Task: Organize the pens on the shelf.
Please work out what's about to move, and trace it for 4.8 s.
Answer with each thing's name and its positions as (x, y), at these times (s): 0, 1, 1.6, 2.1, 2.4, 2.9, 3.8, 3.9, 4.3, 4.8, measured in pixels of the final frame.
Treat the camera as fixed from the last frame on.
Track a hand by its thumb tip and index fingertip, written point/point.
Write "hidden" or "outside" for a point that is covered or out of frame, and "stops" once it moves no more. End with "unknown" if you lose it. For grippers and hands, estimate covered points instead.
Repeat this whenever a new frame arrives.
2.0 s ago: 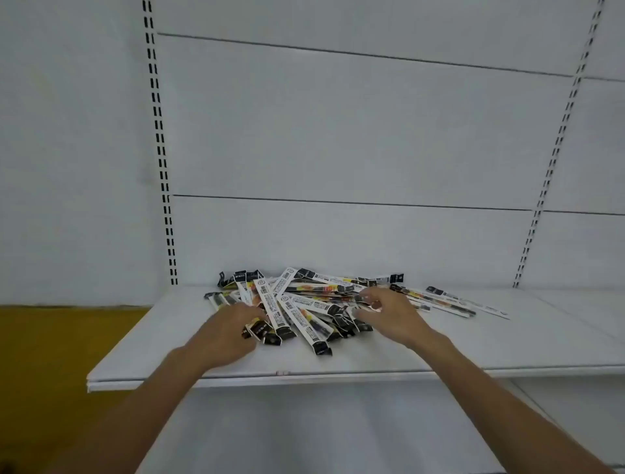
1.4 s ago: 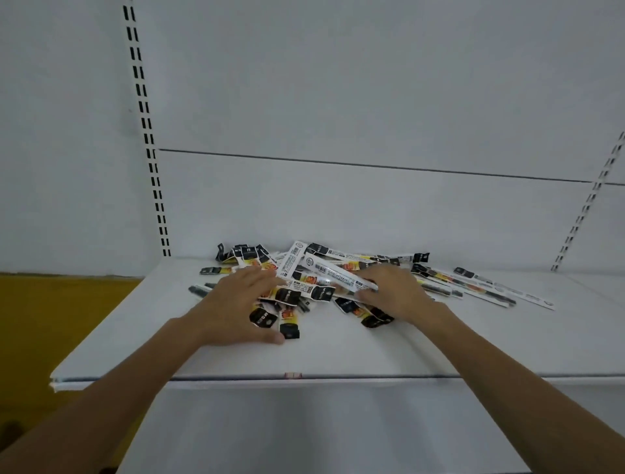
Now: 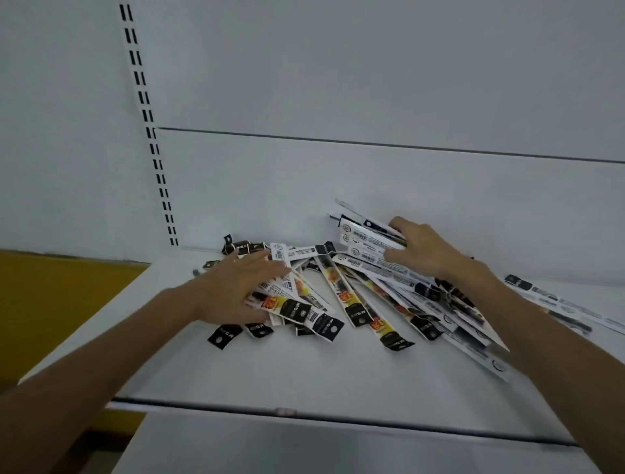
pile of packaged pens: (327, 291) (344, 303) (347, 300) (342, 300) (340, 297) (357, 293) (350, 294) (351, 294) (336, 296) (339, 296)
left hand: (274, 316)/(293, 265) (341, 341)/(341, 264) (344, 354)/(339, 281) (350, 346)/(335, 279) (353, 341)/(334, 253) (368, 343)/(368, 263) (367, 351)/(356, 282) (368, 351)/(352, 281) (353, 349)/(346, 246) (351, 346)/(341, 260)
right hand: (380, 253)/(382, 235) (318, 284)/(310, 282) (361, 289)/(375, 254) (359, 253)/(363, 246) (351, 250)/(354, 228) (494, 284)/(517, 288) (459, 273)/(442, 245) (444, 261)/(428, 225) (352, 285)/(351, 246) (402, 263)/(399, 248)

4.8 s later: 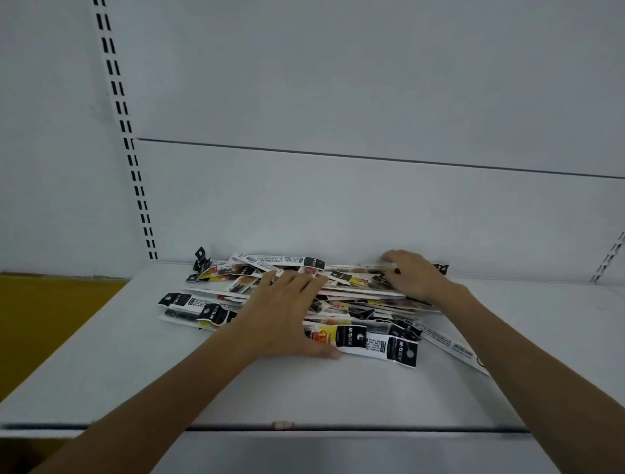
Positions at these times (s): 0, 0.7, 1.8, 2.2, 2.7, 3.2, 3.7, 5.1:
pile of packaged pens: (327, 305) (328, 307) (326, 307) (327, 306) (324, 307) (305, 315) (306, 317) (293, 318)
left hand: (344, 354)/(329, 270) (343, 350)/(331, 279) (341, 349)/(327, 276) (341, 348)/(325, 275) (343, 351)/(326, 254) (277, 316)/(263, 262) (295, 343)/(294, 266) (232, 272)/(233, 243)
right hand: (386, 270)/(381, 256) (371, 272)/(371, 271) (363, 275)/(364, 275) (364, 269)/(358, 268) (312, 271)/(308, 278) (294, 262)/(294, 262) (302, 270)/(297, 268) (298, 264)/(301, 274)

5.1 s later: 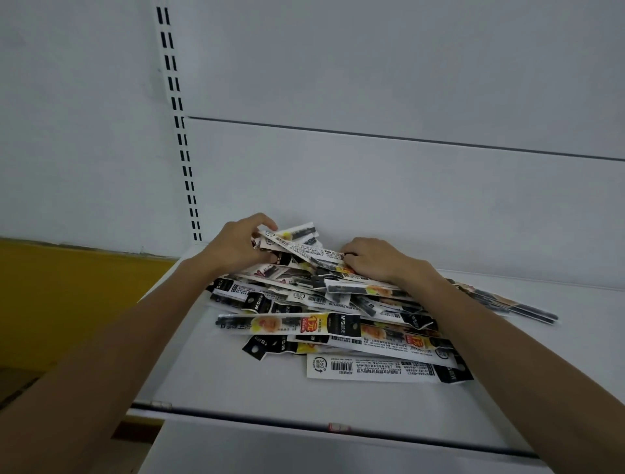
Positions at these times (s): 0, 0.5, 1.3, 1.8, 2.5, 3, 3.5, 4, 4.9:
pile of packaged pens: (337, 311) (336, 310) (334, 308) (350, 312) (356, 310) (376, 323) (375, 321) (385, 321) (353, 312)
small bunch of packaged pens: hidden hidden hidden hidden hidden (510, 314) (540, 292) (490, 242) (383, 272)
left hand: (278, 259)/(279, 229) (241, 222)/(247, 207) (272, 244)/(280, 248) (341, 243)/(330, 250) (352, 244)/(319, 240) (421, 357)/(416, 278) (429, 350)/(411, 283) (421, 277)/(403, 256) (369, 317)/(361, 254)
right hand: (344, 254)/(345, 264) (343, 249)/(355, 274) (360, 245)/(350, 243) (403, 269)/(394, 271) (441, 255)/(441, 242) (499, 333)/(500, 320) (574, 317)/(570, 318) (520, 269)/(511, 269) (357, 258)/(351, 248)

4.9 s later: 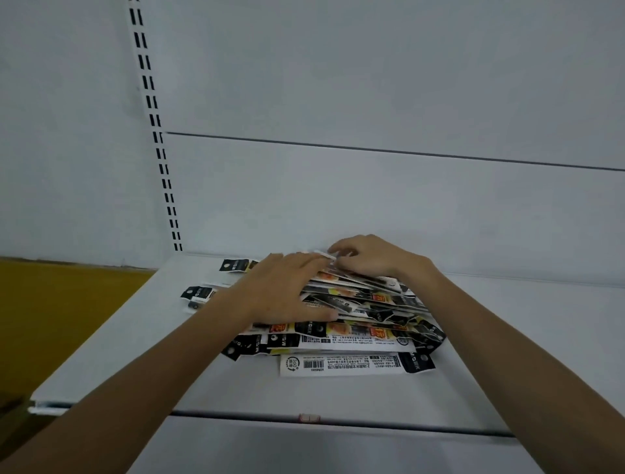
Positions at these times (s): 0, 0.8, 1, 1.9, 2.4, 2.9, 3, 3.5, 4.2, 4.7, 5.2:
pile of packaged pens: (327, 313) (326, 314) (325, 318) (328, 316) (324, 309) (320, 314) (322, 313) (324, 319) (328, 306) (321, 328) (330, 323)
thick bunch of packaged pens: hidden hidden hidden hidden (332, 255) (323, 274) (323, 268) (323, 248) (353, 215) (315, 302) hidden
left hand: (339, 315)/(333, 257) (336, 292)/(324, 246) (334, 296)/(319, 243) (343, 266)/(347, 247) (288, 270)/(263, 235) (267, 282)/(266, 280) (267, 271)/(268, 263) (272, 264)/(252, 234) (308, 342)/(327, 302) (309, 362)/(314, 270) (330, 389)/(320, 285)
right hand: (331, 261)/(326, 253) (309, 251)/(305, 252) (321, 313)/(307, 257) (336, 311)/(322, 249) (333, 271)/(325, 248) (319, 304)/(315, 249) (324, 296)/(319, 249) (329, 274)/(323, 233) (348, 243)/(351, 196) (303, 329)/(288, 306) (327, 290)/(347, 256)

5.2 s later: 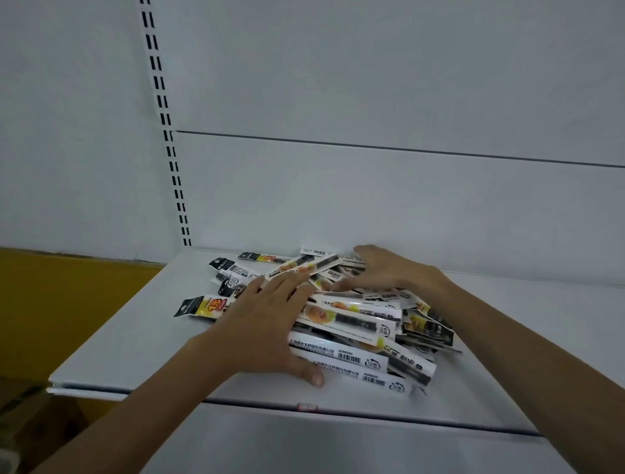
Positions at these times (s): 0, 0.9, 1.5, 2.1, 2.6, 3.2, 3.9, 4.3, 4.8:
pile of packaged pens: (332, 318) (324, 317) (324, 313) (318, 314) (319, 317) (321, 309) (308, 291) (310, 291) (317, 294)
left hand: (328, 380)/(322, 280) (347, 357)/(312, 295) (333, 353)/(317, 265) (336, 356)/(315, 270) (337, 356)/(314, 273) (335, 351)/(317, 266) (328, 324)/(293, 257) (239, 238)/(217, 236) (240, 230)/(232, 241)
right hand: (330, 286)/(350, 253) (348, 236)/(350, 224) (305, 255)/(292, 257) (295, 275)/(303, 274) (299, 283)/(281, 278) (366, 280)/(356, 277) (311, 256)/(310, 228) (383, 241)/(387, 229) (381, 254)/(384, 256)

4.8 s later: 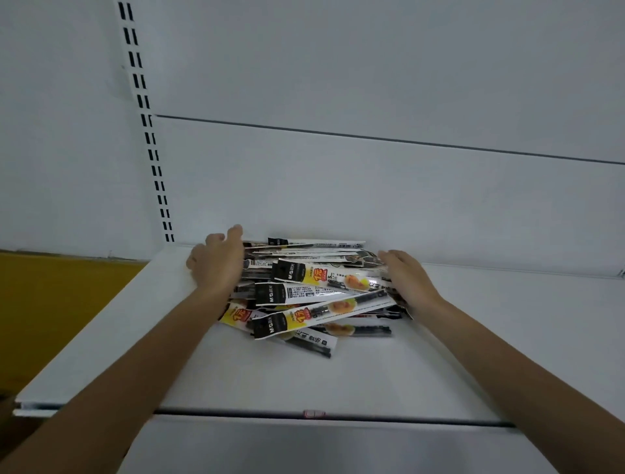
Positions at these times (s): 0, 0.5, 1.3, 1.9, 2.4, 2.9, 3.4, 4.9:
pile of packaged pens: (312, 291) (312, 295) (306, 297) (308, 301) stops
left hand: (231, 225)/(221, 236) (242, 278)/(256, 277) (239, 234)/(243, 237) (238, 249)/(237, 262) (235, 255)/(239, 259) (268, 238)/(272, 253) (253, 228)/(255, 232) (229, 234)/(223, 241)
right hand: (378, 249)/(380, 251) (377, 254)/(374, 252) (307, 245)/(316, 248) (304, 252)/(298, 242) (306, 253)/(300, 244) (308, 254)/(302, 247) (311, 243)/(303, 246) (360, 250)/(362, 233)

